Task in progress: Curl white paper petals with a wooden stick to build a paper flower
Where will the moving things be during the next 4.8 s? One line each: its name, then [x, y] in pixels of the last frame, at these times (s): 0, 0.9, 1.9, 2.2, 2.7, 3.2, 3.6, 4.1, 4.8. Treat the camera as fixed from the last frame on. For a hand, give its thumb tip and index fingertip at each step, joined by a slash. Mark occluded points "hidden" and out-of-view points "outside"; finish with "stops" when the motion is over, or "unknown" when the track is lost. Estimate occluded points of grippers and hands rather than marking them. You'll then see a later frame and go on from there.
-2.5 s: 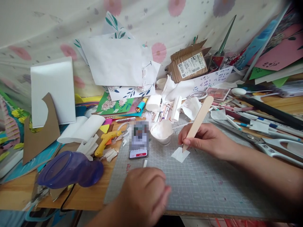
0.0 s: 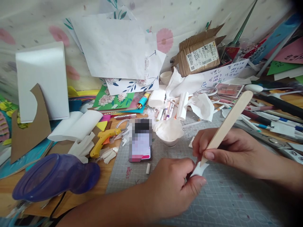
wooden craft stick: [226, 126] [225, 122] [226, 120] [227, 117] [240, 116] [232, 118] [237, 119] [237, 121] [233, 120]
small white paper square: [200, 170] [198, 164] [196, 157] [194, 156] [195, 158] [194, 161] [195, 163] [197, 166] [198, 166]
left hand: [204, 179]/[193, 189] [137, 178]/[137, 180] [208, 161]/[195, 155] [196, 153]/[189, 159] [195, 152]/[193, 159] [200, 155]/[193, 164] [201, 157]/[194, 166] [204, 160]/[195, 168] [204, 160]/[196, 171]
right hand: [203, 153]/[204, 161] [202, 147]/[205, 154] [202, 142]/[204, 149] [201, 139]/[202, 143] [210, 137]/[209, 142] [201, 141]/[203, 147] [201, 145]/[204, 151] [201, 148]/[202, 154] [200, 146]/[200, 152]

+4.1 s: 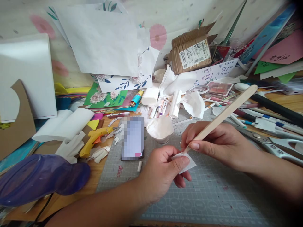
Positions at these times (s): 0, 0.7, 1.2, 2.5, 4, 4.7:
wooden craft stick: [222, 117] [218, 117] [218, 118] [216, 114] stops
left hand: [192, 157]/[184, 165] [193, 157]/[185, 167] [191, 156]/[185, 166] [117, 145]/[127, 140] [115, 152]/[125, 145] [114, 147]/[123, 142]

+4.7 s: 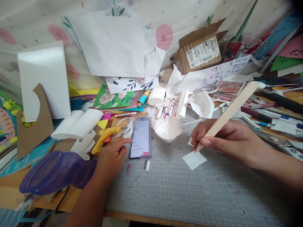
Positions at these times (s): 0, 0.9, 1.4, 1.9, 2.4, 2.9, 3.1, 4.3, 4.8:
wooden craft stick: [226, 115] [223, 115] [222, 115] [221, 116] [223, 117] [223, 117] [223, 117] [219, 121] [218, 122]
left hand: [123, 146]/[131, 141] [123, 147]/[131, 143] [124, 147]/[131, 143] [128, 152]/[139, 151] [131, 157]/[146, 156] [131, 158]/[145, 156] [135, 160]/[146, 156] [201, 167]/[191, 168] [213, 167]/[213, 177]

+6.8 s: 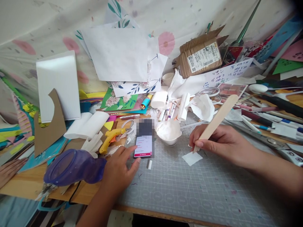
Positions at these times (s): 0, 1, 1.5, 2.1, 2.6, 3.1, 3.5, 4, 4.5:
wooden craft stick: [216, 122] [215, 122] [215, 122] [219, 120] [222, 119] [226, 122] [228, 122] [227, 123] [228, 117]
small white paper square: [192, 158] [192, 157] [192, 157] [195, 159] [193, 158] [188, 156] [188, 155] [188, 155] [192, 148]
left hand: [136, 157]/[136, 148] [147, 160]/[148, 148] [136, 165]/[140, 155] [185, 167]/[181, 149] [193, 152]/[188, 158] [188, 151]/[188, 158] [188, 150]/[186, 157] [191, 149]/[185, 154] [180, 151]/[171, 168]
right hand: [194, 143]/[196, 149] [193, 145]/[196, 149] [193, 142]/[195, 148] [198, 141]/[198, 145] [203, 137]/[202, 142] [202, 141]/[205, 148] [202, 145]/[203, 151] [198, 146]/[200, 151] [196, 141]/[198, 143]

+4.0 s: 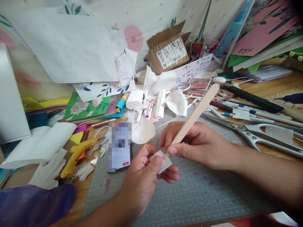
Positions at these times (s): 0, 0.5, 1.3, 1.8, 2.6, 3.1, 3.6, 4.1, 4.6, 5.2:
wooden craft stick: [193, 118] [195, 111] [187, 128] [186, 128] [175, 125] [173, 129] [174, 122] [174, 122] [184, 112] [179, 115]
small white paper square: [162, 161] [165, 152] [165, 158] [162, 157] [165, 163] [165, 163] [169, 158] [168, 158] [174, 152] [173, 156]
left hand: [165, 153]/[161, 159] [155, 156]/[148, 179] [166, 160]/[163, 165] [167, 160]/[162, 166] [169, 163]/[162, 164] [164, 162]/[162, 170] [133, 177]/[139, 175] [113, 178]/[116, 167] [180, 157]/[173, 165] [170, 153]/[170, 160]
right hand: [168, 150]/[172, 155] [168, 143]/[171, 145] [164, 158]/[174, 165] [163, 158]/[170, 166] [162, 157]/[165, 164] [163, 157]/[167, 164] [165, 152]/[171, 157] [164, 151]/[169, 154] [167, 142]/[172, 144] [167, 149]/[174, 153]

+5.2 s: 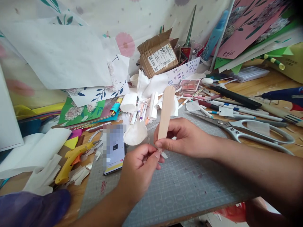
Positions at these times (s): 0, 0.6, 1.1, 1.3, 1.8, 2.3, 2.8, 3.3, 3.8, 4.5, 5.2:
wooden craft stick: [165, 115] [162, 119] [162, 118] [164, 119] [163, 117] [165, 116] [166, 115] [167, 116] [163, 122] stops
left hand: [160, 152]/[161, 158] [159, 152]/[162, 156] [159, 154]/[158, 157] [161, 153]/[159, 158] [160, 160]/[160, 166] [102, 171]/[109, 161] [138, 179]/[143, 183] [163, 149]/[161, 155] [163, 148]/[161, 155] [162, 152]/[159, 156] [162, 153]/[159, 158]
right hand: [156, 147]/[161, 151] [156, 150]/[160, 153] [155, 150]/[160, 153] [155, 149]/[158, 153] [154, 147]/[159, 147] [155, 141]/[160, 145] [154, 145]/[162, 147] [156, 143]/[161, 148] [154, 147]/[159, 152] [150, 149]/[160, 152] [153, 149]/[159, 155]

